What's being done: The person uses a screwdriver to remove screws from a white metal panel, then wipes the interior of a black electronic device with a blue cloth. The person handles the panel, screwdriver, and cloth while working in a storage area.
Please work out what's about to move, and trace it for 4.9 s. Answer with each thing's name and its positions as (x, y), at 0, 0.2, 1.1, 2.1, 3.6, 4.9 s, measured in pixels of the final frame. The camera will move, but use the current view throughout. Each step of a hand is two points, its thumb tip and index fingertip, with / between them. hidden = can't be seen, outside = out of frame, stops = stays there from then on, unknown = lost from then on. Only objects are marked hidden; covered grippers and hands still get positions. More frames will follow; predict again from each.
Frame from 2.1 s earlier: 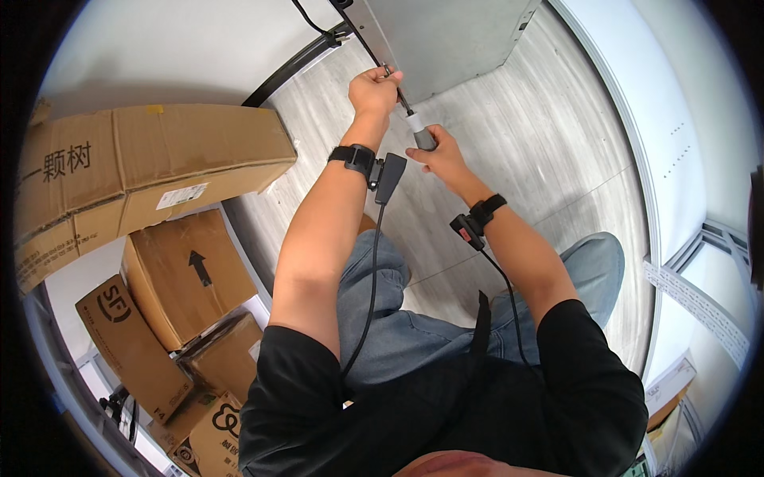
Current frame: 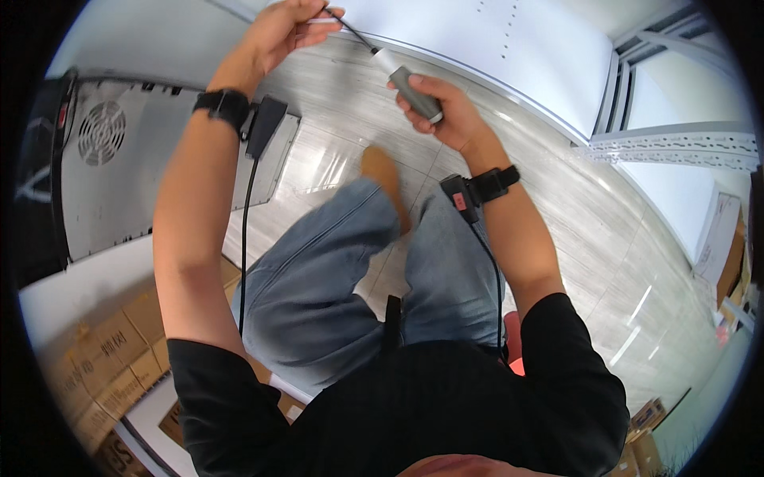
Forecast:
gray-handled screwdriver: (389, 64) (466, 37) (489, 58) (361, 105) (355, 120) (354, 129)
small metal screw: (323, 8) outside (464, 12) hidden hidden hidden
left hand: outside/(326, 5) outside (462, 13)/(462, 10) (312, 97)/(322, 95) (325, 99)/(330, 95) (326, 108)/(326, 103)
right hand: (415, 76)/(390, 87) (489, 53)/(462, 59) (498, 68)/(482, 72) (377, 104)/(374, 120) (367, 122)/(364, 130) (363, 140)/(361, 139)

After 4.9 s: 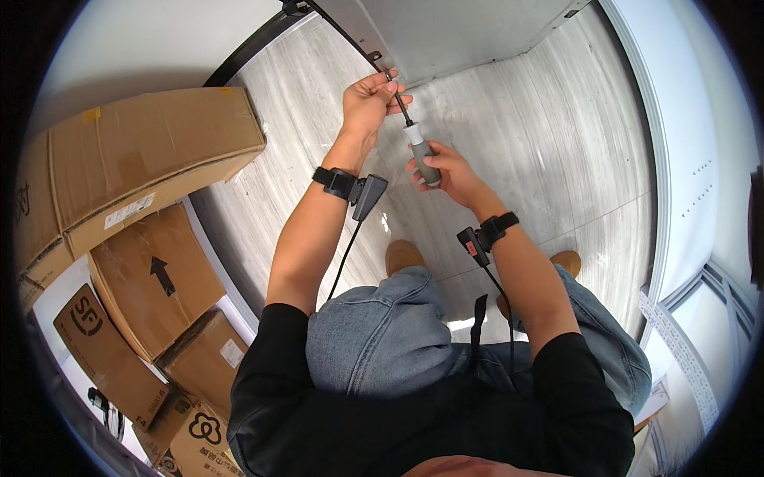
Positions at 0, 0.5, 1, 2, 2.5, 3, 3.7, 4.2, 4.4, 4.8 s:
gray-handled screwdriver: (414, 134) (413, 134) (414, 134) (416, 138) (418, 137) (433, 151) (573, 165) (612, 195) (614, 196) (596, 174)
small metal screw: hidden hidden hidden (389, 72) (390, 72) (404, 85) (602, 83) (662, 132) (663, 128) hidden
left hand: (394, 83)/(396, 76) (402, 83)/(399, 77) (396, 82)/(398, 75) (396, 83)/(398, 77) (388, 71)/(400, 76) (405, 82)/(414, 79) (604, 77)/(603, 83) (662, 132)/(661, 129) (663, 127)/(663, 123) (640, 98)/(637, 90)
right hand: (420, 159)/(415, 149) (408, 163)/(421, 147) (413, 160)/(418, 150) (415, 162)/(414, 152) (415, 167)/(424, 150) (430, 179)/(438, 162) (565, 190)/(560, 170) (603, 210)/(601, 194) (603, 211)/(602, 196) (586, 192)/(583, 177)

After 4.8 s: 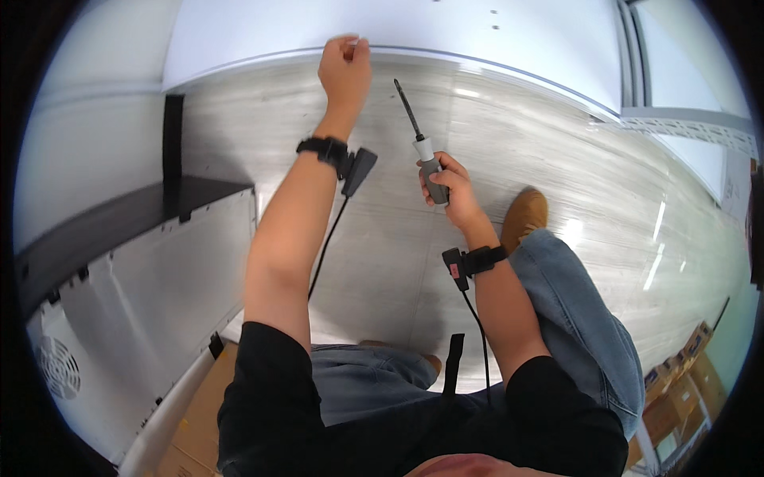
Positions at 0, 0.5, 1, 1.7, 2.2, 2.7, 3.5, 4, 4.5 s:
gray-handled screwdriver: (424, 149) (347, 217) (339, 222) (349, 214) (351, 210) stops
left hand: (364, 42)/(358, 40) (300, 199)/(316, 187) (294, 209)/(299, 196) (307, 194)/(313, 184) (310, 191)/(314, 182) (316, 184)/(313, 182) stops
right hand: (432, 175)/(420, 165) (361, 229)/(357, 226) (354, 235)/(353, 228) (363, 218)/(362, 220) (367, 214)/(365, 217) (367, 221)/(368, 200) (378, 220)/(367, 201) (376, 225)/(363, 203) (377, 226)/(367, 209)

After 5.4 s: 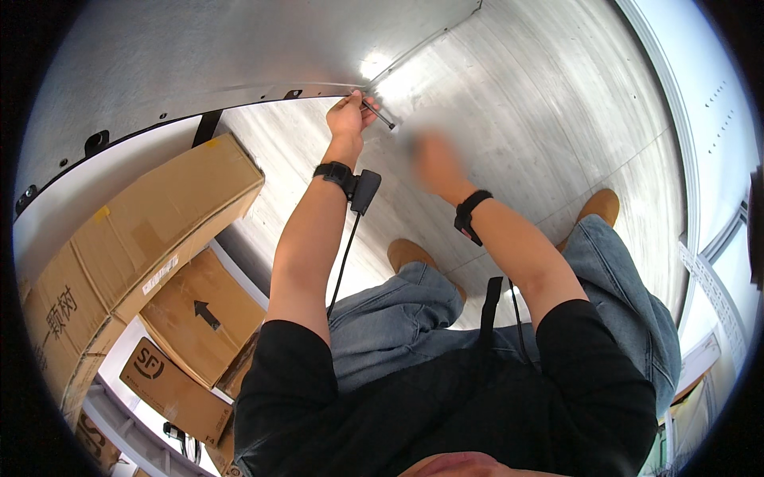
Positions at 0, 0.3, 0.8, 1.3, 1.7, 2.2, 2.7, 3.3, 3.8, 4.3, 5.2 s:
gray-handled screwdriver: (399, 131) (439, 121) (674, 51) (715, 155) (689, 166) (689, 164) (690, 134) (491, 55) (435, 126) (429, 120) (427, 120)
small metal screw: (361, 100) (398, 89) outside (715, 92) (695, 108) (691, 109) (701, 113) hidden hidden hidden hidden
left hand: (358, 92)/(365, 95) (393, 77)/(397, 79) outside (698, 72)/(694, 72) (682, 102)/(681, 98) (681, 107)/(684, 104) (670, 73)/(665, 69) (429, 54)/(440, 45) (401, 89)/(409, 89) (395, 85)/(397, 84) (396, 83)/(395, 84)
right hand: (421, 153)/(419, 143) (460, 150)/(459, 133) (688, 88)/(679, 91) (717, 171)/(710, 175) (687, 177)/(680, 179) (688, 175)/(679, 170) (691, 151)/(681, 144) (517, 73)/(524, 70) (441, 144)/(444, 146) (440, 135)/(437, 141) (445, 131)/(431, 141)

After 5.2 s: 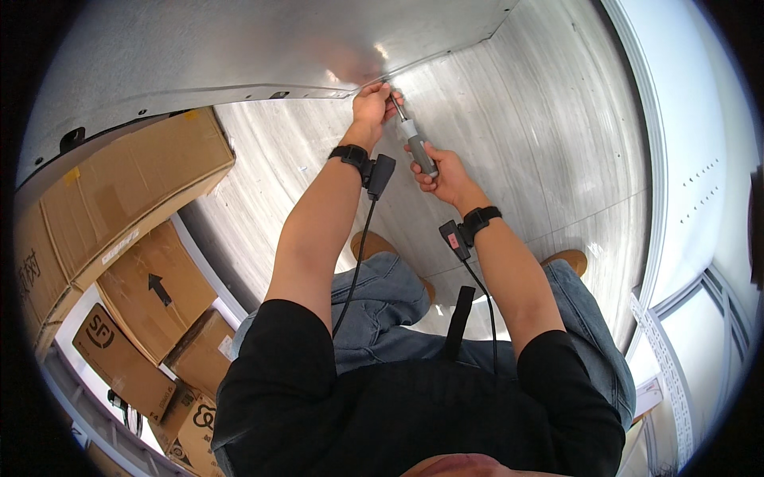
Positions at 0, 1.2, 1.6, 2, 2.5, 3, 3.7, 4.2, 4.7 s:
right hand: (425, 143)/(409, 150) (406, 154)/(413, 147) stops

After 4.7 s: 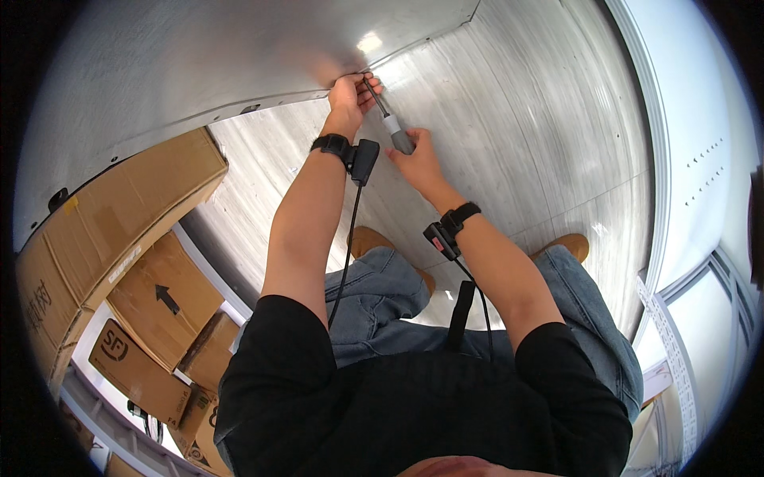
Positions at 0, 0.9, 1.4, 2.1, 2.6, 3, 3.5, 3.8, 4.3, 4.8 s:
gray-handled screwdriver: (392, 124) (392, 124) (391, 126) (387, 128) (390, 127) (390, 127) (389, 128) (391, 128) (389, 132) (434, 126)
small metal screw: hidden hidden hidden hidden hidden hidden (365, 77) (365, 77) (365, 80) (401, 71)
left hand: (359, 76)/(371, 74) (358, 76)/(371, 77) (358, 77)/(371, 78) (358, 76)/(372, 76) (358, 77)/(372, 76) (359, 76)/(373, 75) (360, 77)/(373, 76) (359, 77)/(373, 76) (361, 79)/(374, 79) (396, 65)/(405, 64)
right hand: (390, 147)/(407, 132) (389, 147)/(405, 135) (388, 145)/(403, 135) (386, 149)/(394, 140) (387, 145)/(395, 140) (389, 145)/(398, 138) (389, 146)/(397, 147) (395, 143)/(401, 137) (393, 149)/(390, 148) (444, 139)/(437, 142)

